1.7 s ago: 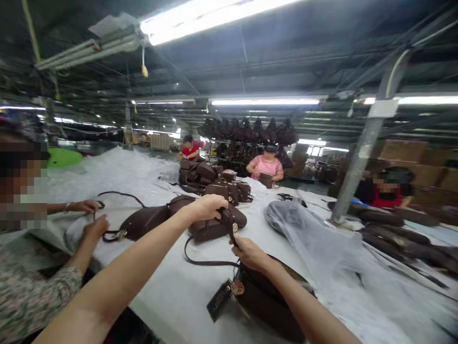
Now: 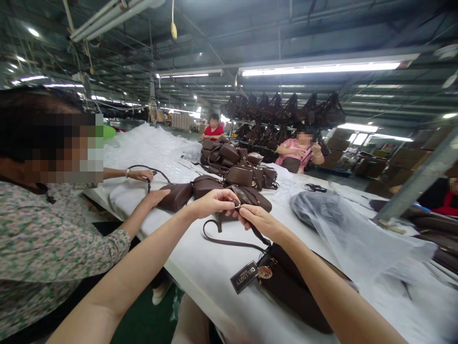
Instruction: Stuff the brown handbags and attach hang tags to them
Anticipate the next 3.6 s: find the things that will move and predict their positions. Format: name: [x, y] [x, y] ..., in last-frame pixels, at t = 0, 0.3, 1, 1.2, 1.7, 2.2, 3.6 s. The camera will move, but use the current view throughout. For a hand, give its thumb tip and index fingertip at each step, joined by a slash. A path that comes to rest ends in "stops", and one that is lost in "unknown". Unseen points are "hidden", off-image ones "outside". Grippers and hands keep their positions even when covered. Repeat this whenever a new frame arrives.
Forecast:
left hand: [238, 207]/[238, 205] [236, 208]/[234, 208] [231, 221]/[232, 216] [235, 217]/[237, 209] [236, 212]/[237, 208] [236, 202]/[235, 198] [220, 204]/[229, 199]
right hand: [239, 209]/[237, 217] [234, 213]/[236, 222] [239, 213]/[240, 223] [236, 215]/[239, 224] [236, 215]/[241, 217] [253, 246]/[243, 221] [259, 248]/[259, 252]

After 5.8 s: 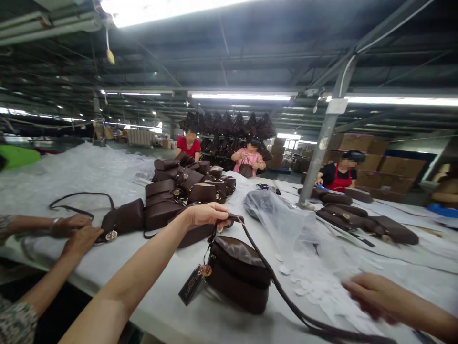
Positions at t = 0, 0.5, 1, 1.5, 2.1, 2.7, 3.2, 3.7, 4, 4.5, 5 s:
brown handbag with strap, gold charm and black tag: [240, 275] [235, 273] [236, 275] [235, 275] [234, 275] [234, 272] [233, 272] [236, 266] [240, 269] [243, 267] [246, 270]
left hand: [230, 217]/[228, 223] [234, 218]/[236, 215] [201, 198]/[206, 201] [234, 199]/[232, 212] [224, 199]/[219, 210] [218, 198]/[213, 206] [242, 237]/[237, 227] unknown
right hand: [335, 285]/[360, 306] [234, 212]/[237, 220] [255, 242]/[251, 234] [240, 217]/[245, 224] [243, 222]/[229, 212] [254, 238]/[254, 242] [243, 222]/[244, 219] [249, 219]/[248, 219] [262, 231]/[260, 227] [351, 330]/[344, 333] [334, 330]/[333, 327]

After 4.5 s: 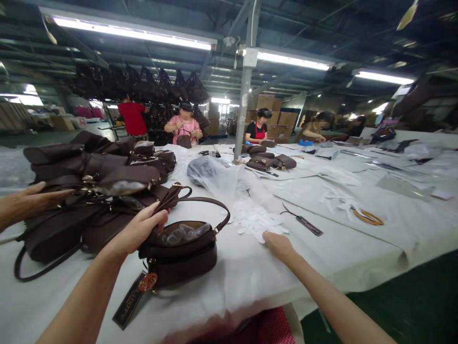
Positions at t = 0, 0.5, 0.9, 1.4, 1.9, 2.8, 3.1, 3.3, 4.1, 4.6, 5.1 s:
brown handbag with strap, gold charm and black tag: [182, 254] [186, 255] [186, 254] [185, 258] [185, 276] [183, 295] [183, 302] [172, 308] [179, 291] [177, 297] [176, 293]
small white paper strip: hidden hidden [248, 244] [257, 256] [215, 269] [200, 291] [198, 293] [197, 294] [185, 245] [174, 259] [182, 235]
left hand: [171, 212]/[168, 217] [171, 212]/[169, 216] [173, 214]/[169, 216] [172, 216]/[164, 221] [173, 233]/[174, 232] [187, 257]/[187, 228] [193, 263]/[192, 228] [189, 261]/[182, 220] [170, 234]/[179, 230] [171, 241]/[179, 239] [173, 242]/[180, 241]
right hand: [271, 242]/[267, 246] [263, 248]/[262, 247] [261, 253]/[261, 249] [256, 253]/[252, 253] [224, 276]/[215, 264] [182, 254]/[193, 248] unknown

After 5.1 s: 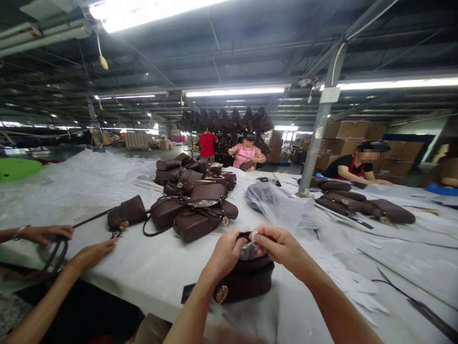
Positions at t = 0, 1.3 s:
right hand: [251, 237]/[252, 244] [247, 227]/[250, 231]

